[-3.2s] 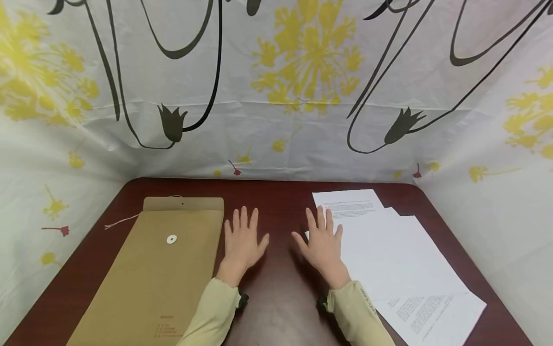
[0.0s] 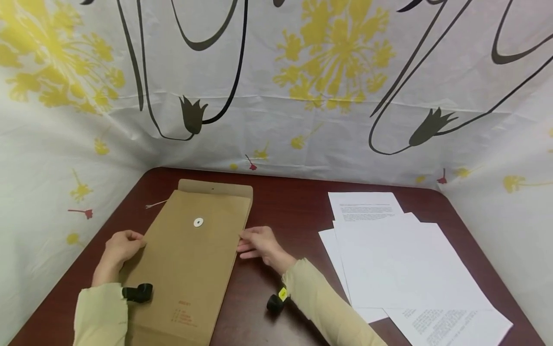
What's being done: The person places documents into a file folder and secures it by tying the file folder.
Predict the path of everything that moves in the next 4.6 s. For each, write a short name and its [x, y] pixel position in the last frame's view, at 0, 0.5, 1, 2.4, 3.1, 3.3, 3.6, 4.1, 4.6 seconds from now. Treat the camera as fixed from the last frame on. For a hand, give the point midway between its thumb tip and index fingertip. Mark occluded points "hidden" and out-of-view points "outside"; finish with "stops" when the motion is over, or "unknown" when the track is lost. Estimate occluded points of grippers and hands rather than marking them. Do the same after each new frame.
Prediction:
brown paper file folder: [189, 259] [203, 256] [215, 252] [241, 240] [242, 231] [241, 233] [239, 236] [238, 241] [238, 245]
right hand: [245, 233] [256, 242] [266, 250] [299, 238] [298, 235] [297, 237] [303, 236] [316, 239] [315, 260]

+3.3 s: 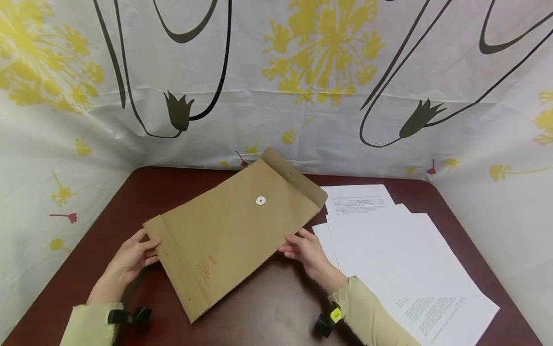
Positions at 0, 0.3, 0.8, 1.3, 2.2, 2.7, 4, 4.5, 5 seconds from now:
brown paper file folder: [233, 232] [232, 235] [230, 240] [230, 244] [226, 248] stops
left hand: [166, 232] [163, 228] [164, 225] [167, 219] [171, 211] [171, 211] [186, 221] [237, 238] [277, 247]
right hand: [290, 234] [296, 233] [310, 235] [309, 256] [295, 291] [291, 301] [298, 272] stops

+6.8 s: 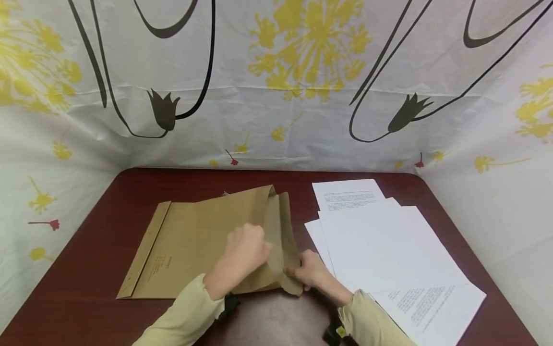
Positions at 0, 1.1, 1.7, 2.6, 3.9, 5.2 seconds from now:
left hand: [264, 245] [266, 249] [275, 255] [279, 259] [323, 208] [326, 214]
right hand: [295, 273] [296, 273] [297, 272] [296, 275] [362, 273] [380, 285]

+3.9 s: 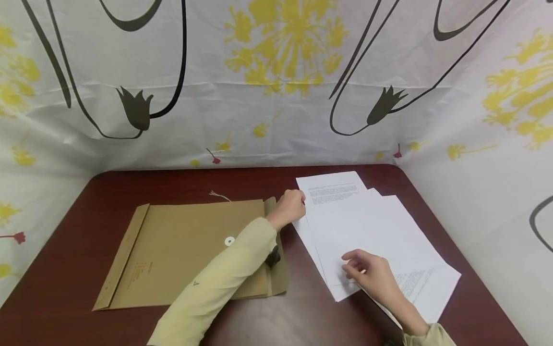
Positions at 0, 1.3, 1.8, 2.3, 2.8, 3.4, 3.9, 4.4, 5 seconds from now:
printed white paper sheet: [360, 235] [360, 235] [362, 234] [363, 230] [364, 221] [359, 206] [372, 201] [370, 194] [362, 203]
left hand: [307, 203] [311, 209] [317, 204] [317, 207] [313, 202] [318, 192] [320, 193] [319, 191] [313, 184]
right hand: [347, 264] [365, 274] [365, 275] [365, 269] [384, 253] [408, 221] [424, 200] [426, 179] [412, 175]

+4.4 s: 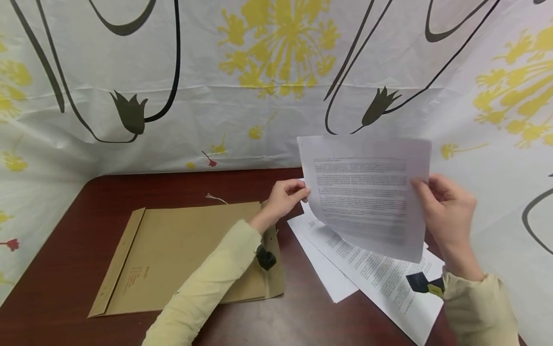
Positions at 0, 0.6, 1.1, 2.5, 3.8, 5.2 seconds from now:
printed white paper sheet: [365, 194] [357, 204] [333, 213] [300, 236] [277, 218] [299, 213]
left hand: [315, 192] [309, 185] [292, 192] [261, 216] [238, 220] [233, 221]
right hand: [420, 179] [406, 175] [373, 209] [342, 227] [334, 230] [356, 218]

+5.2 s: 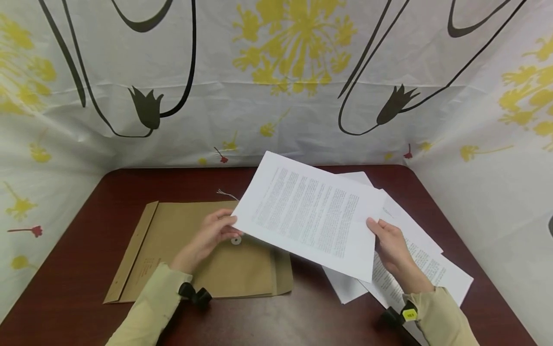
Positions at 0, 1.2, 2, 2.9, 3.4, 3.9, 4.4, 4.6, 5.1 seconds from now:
printed white paper sheet: [309, 211] [309, 223] [333, 229] [349, 237] [338, 239] [324, 240] [307, 242] [303, 242] [285, 243]
left hand: [243, 218] [252, 230] [257, 240] [269, 250] [263, 247] [258, 243] stops
right hand: [369, 219] [370, 220] [395, 226] [409, 233] [398, 232] [384, 233] [366, 234] [363, 235] [347, 235]

